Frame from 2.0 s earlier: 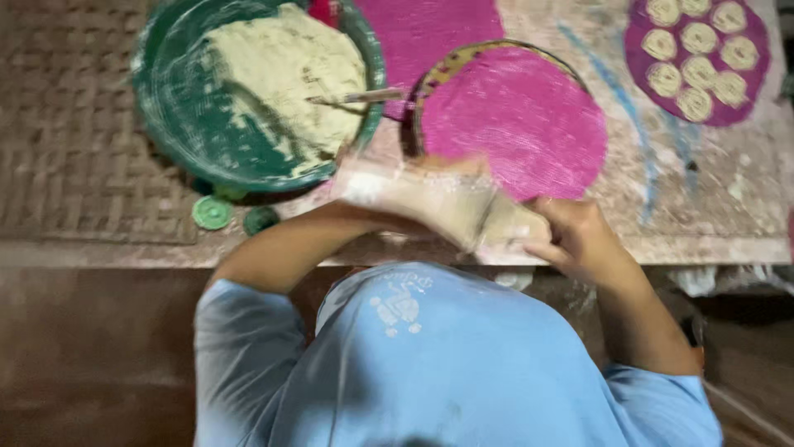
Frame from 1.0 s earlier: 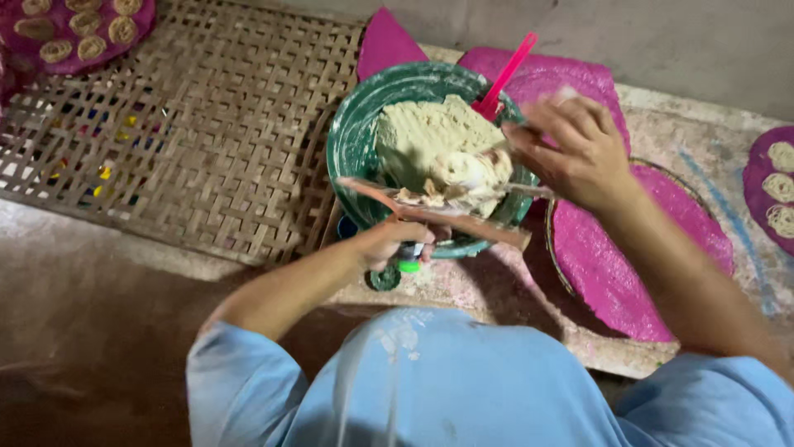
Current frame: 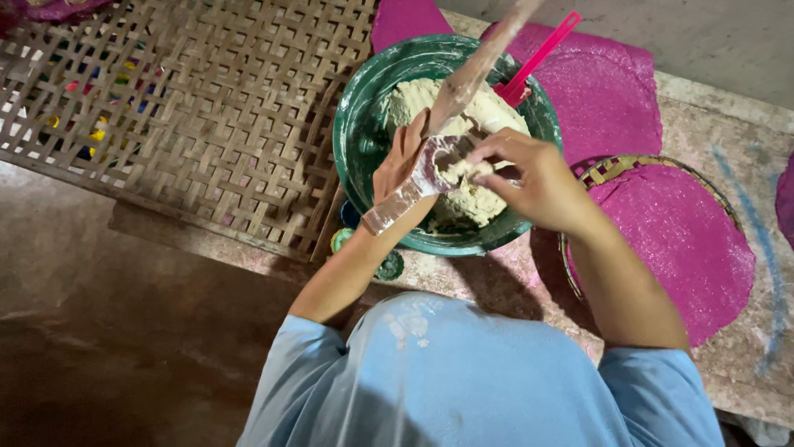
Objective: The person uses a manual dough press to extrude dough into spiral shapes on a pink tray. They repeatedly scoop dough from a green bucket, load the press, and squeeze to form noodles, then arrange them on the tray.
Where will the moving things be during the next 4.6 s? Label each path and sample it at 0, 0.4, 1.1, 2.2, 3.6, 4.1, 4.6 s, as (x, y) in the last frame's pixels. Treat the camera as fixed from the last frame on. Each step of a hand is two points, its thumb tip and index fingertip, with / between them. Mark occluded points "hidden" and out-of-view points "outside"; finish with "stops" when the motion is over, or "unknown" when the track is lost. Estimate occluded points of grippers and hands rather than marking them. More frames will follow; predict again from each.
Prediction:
wooden dough press barrel with green nozzle: (440, 168) (414, 162) (351, 150) (356, 152) (372, 133) stops
wooden dough press plunger: (469, 89) (440, 87) (356, 81) (366, 86) (395, 69) stops
pink plastic spatula: (536, 60) (536, 60) (552, 63) (491, 109) (538, 128) (568, 130) (574, 144)
flat wooden dough scraper: (524, 184) (524, 184) (524, 184) (524, 184) (524, 184) (524, 184) (535, 197)
large lump of pale dough: (462, 155) (462, 155) (462, 155) (462, 155) (477, 162) stops
left hand: (444, 162)/(425, 108) (419, 146)/(409, 111) (379, 123)/(353, 101) (384, 133)/(349, 103) (401, 122)/(375, 93) (403, 124)/(381, 94) (402, 120)/(376, 89)
right hand: (472, 178)/(466, 154) (514, 149)/(496, 137) (542, 66)/(545, 66) (531, 111)/(510, 108) (562, 171)/(533, 148) (599, 152)/(595, 150) (578, 213)/(554, 204)

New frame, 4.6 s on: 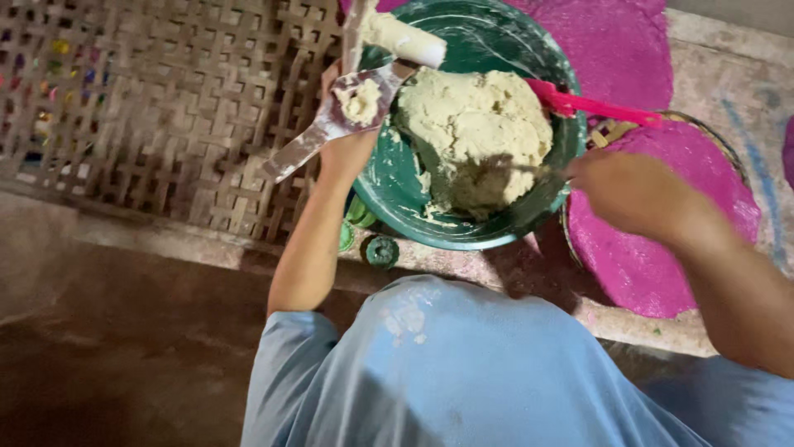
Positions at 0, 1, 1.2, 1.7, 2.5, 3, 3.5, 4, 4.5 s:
wooden dough press barrel with green nozzle: (354, 106) (357, 96) (363, 89) (425, 145) (395, 137) (395, 144) (399, 124) (415, 109) (405, 123)
wooden dough press plunger: (372, 27) (376, 22) (385, 21) (495, 100) (458, 77) (461, 75) (446, 32) outside (462, 48)
flat wooden dough scraper: (540, 170) (452, 193) (438, 196) (529, 158) (494, 155) (497, 158) (488, 111) (477, 133) (506, 146)
left hand: (386, 93)/(353, 57) (388, 86)/(365, 54) (389, 92)/(356, 53) (465, 172)/(462, 127) (434, 146)/(425, 108) (431, 152)/(434, 86) (425, 114)/(398, 62) (436, 114)/(377, 27) (407, 119)/(400, 44)
right hand: (588, 185)/(560, 176) (427, 189)/(427, 182) (439, 209)/(436, 201) (548, 170)/(552, 160) (572, 163)/(564, 152) (565, 180)/(555, 170) (517, 153)/(509, 107) (490, 156)/(487, 129) (541, 160)/(528, 138)

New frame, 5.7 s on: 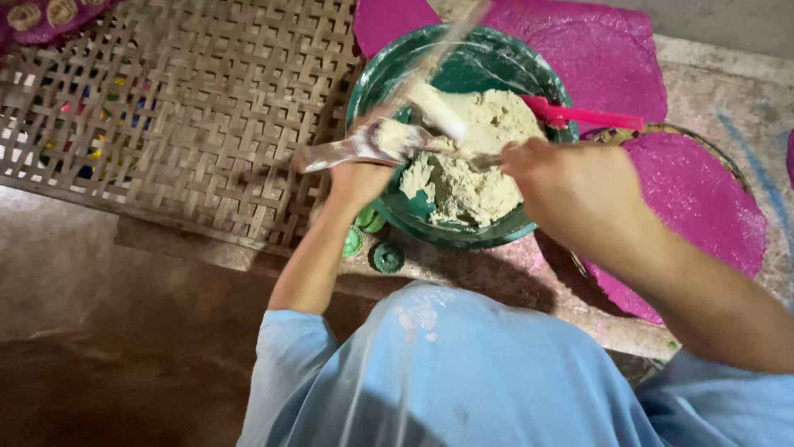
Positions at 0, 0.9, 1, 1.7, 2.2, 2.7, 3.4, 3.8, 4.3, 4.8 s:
wooden dough press barrel with green nozzle: (382, 143) (554, 228) (558, 237) (668, 272) outside outside (761, 270) (666, 272) (666, 255) (652, 242)
wooden dough press plunger: (416, 87) (678, 157) (772, 230) (772, 300) outside outside outside (751, 268) (732, 252) (704, 239)
flat wooden dough scraper: (469, 156) (441, 171) stops
round woven bamboo tray: (664, 217) (664, 217) (664, 217) (664, 217) (664, 217) (663, 222) (650, 218) (697, 220) stops
round pink mesh liner: (670, 226) (670, 226) (670, 226) (670, 226) (670, 226) (670, 228) (654, 215) (701, 218) stops
left hand: (404, 153)/(402, 131) (531, 247)/(558, 221) (562, 271)/(587, 237) (705, 296)/(711, 266) (521, 200)/(523, 174) (584, 195)/(591, 169) (615, 213)/(626, 160) (672, 188)/(711, 156) (639, 179)/(664, 158) (605, 148)/(629, 153)
right hand: (516, 178)/(519, 163) (734, 176)/(673, 104) outside (787, 348)/(772, 284) (785, 354)/(767, 289) (774, 385)/(773, 321) (756, 369)/(733, 308) outside/(675, 333) (767, 299)/(716, 321) (731, 280)/(714, 316)

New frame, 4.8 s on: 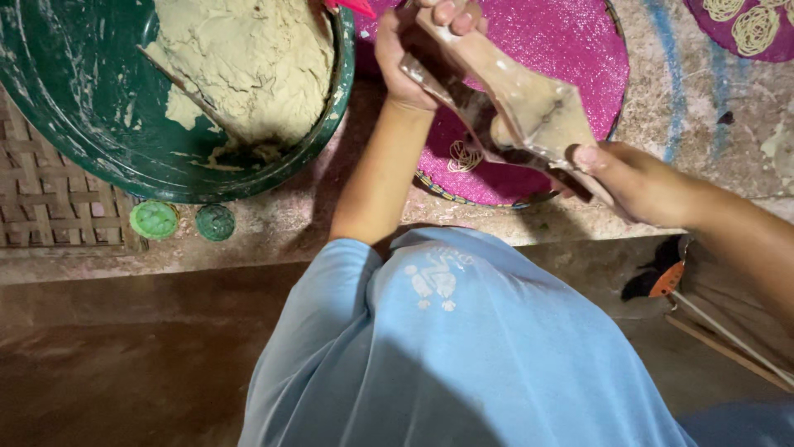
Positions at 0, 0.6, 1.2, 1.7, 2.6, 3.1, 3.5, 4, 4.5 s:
wooden dough press barrel with green nozzle: (486, 128) (492, 119) (538, 91) (596, 118) (481, 139) (488, 121) (488, 106) (584, 117) (600, 151)
wooden dough press plunger: (540, 112) (547, 103) (611, 86) (687, 125) (522, 120) (533, 103) (534, 93) (632, 102) (629, 153)
round pink mesh liner: (514, 92) (514, 92) (514, 92) (520, 98) (527, 103) stops
left hand: (389, 15)/(425, 15) outside (422, 168)/(440, 128) (424, 142)/(394, 104) (391, 37)/(414, 34) (396, 23)/(423, 19) (429, 53)/(452, 47) (515, 171)/(519, 114) (556, 223)/(594, 211)
right hand: (579, 150)/(575, 188) (591, 143)/(564, 175) (650, 144)/(581, 148) (705, 198)/(608, 168) (562, 146)/(553, 181) (567, 134)/(565, 172) (574, 134)/(550, 148) (636, 141)/(565, 170) (603, 170)/(554, 207)

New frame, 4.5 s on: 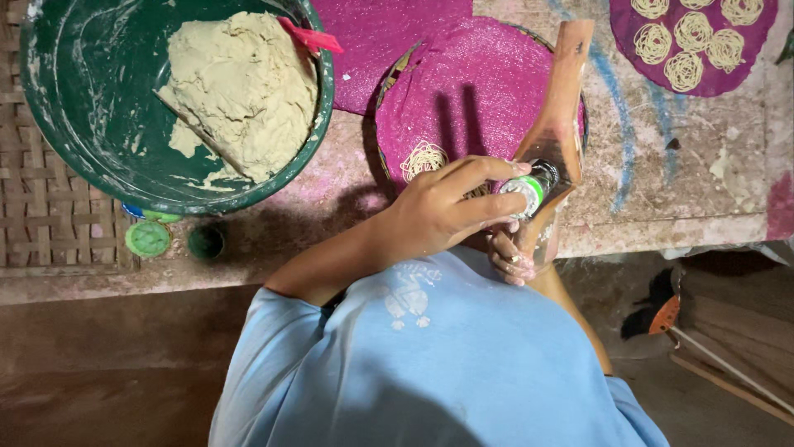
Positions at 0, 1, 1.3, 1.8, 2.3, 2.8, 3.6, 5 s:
wooden dough press barrel with green nozzle: (550, 168) (579, 167) (577, 167) (592, 167) (591, 159) (492, 158) (443, 152) (510, 111)
wooden dough press plunger: (573, 168) (613, 168) (615, 176) (631, 175) (633, 173) (550, 141) (474, 132) (558, 98)
left hand: (502, 219)/(525, 201) (430, 184)/(418, 134) (415, 182)/(412, 169) (437, 189)/(432, 168) (407, 172)/(423, 163) (376, 128)/(380, 67) (355, 77)/(373, 84) (394, 122)/(389, 94)
right hand: (557, 186)/(513, 217) (604, 203)/(541, 217) (608, 218)/(539, 225) (622, 225)/(547, 220) (627, 223)/(551, 217) (590, 190)/(522, 188) (505, 149)/(526, 183) (588, 139)/(547, 169)

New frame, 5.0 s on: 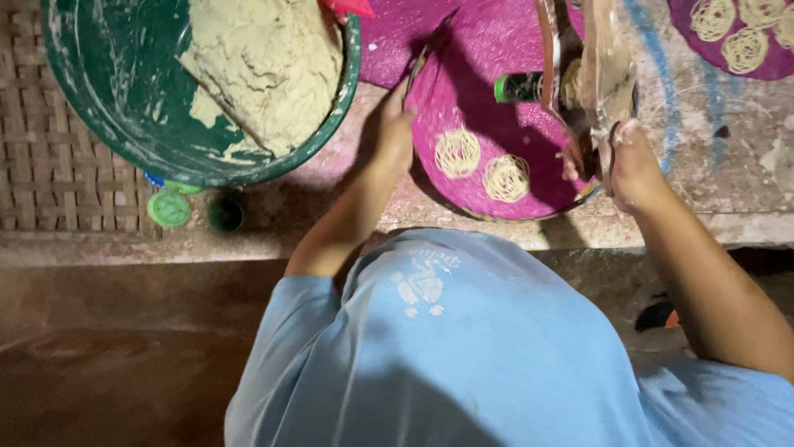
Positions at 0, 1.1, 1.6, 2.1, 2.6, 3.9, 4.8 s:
wooden dough press barrel with green nozzle: (548, 87) (489, 105) (491, 92) (506, 74) (498, 99) (488, 51) (524, 40)
wooden dough press plunger: (604, 75) (521, 88) (522, 76) (540, 58) (538, 73) (515, 32) (556, 21)
left hand: (420, 96)/(416, 65) (393, 10)/(427, 36) outside/(431, 17) (450, 77)/(441, 52) (522, 126)/(530, 95) outside (470, 34)/(478, 46)
right hand: (635, 121)/(584, 152) (549, 106)/(564, 142) (555, 96)/(561, 117) (567, 92)/(553, 107) (584, 113)/(572, 115) (551, 45)/(559, 85) (591, 44)/(576, 92)

